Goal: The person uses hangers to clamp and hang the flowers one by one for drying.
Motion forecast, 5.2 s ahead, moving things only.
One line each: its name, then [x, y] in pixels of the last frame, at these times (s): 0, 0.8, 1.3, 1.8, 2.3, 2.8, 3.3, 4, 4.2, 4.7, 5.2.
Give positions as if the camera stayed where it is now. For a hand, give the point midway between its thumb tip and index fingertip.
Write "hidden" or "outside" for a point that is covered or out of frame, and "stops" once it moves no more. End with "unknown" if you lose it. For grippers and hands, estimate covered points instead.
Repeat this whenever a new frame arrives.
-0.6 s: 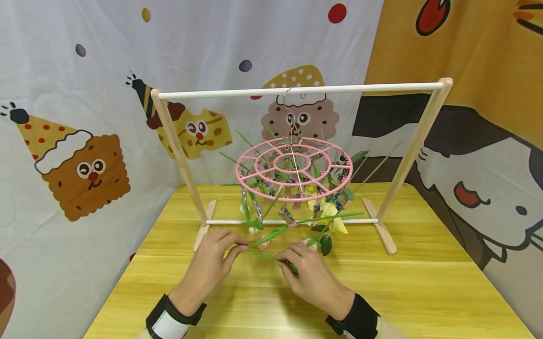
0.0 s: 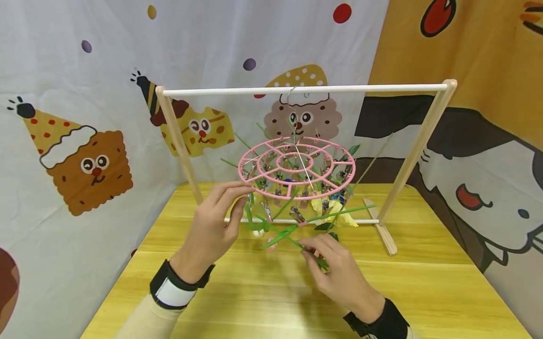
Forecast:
pink tulip with green stem: [317, 259] [330, 239] [326, 240] [315, 235] [304, 228] [296, 226] [296, 228] [290, 230] [290, 230] [290, 228] [292, 224]
left hand: [252, 196] [266, 199] [243, 194] [272, 233] [284, 218] [284, 210] [285, 213] [277, 216] [277, 216] [279, 216] [286, 216]
right hand: [303, 253] [331, 238] [336, 238] [326, 235] [313, 230] [307, 226] stops

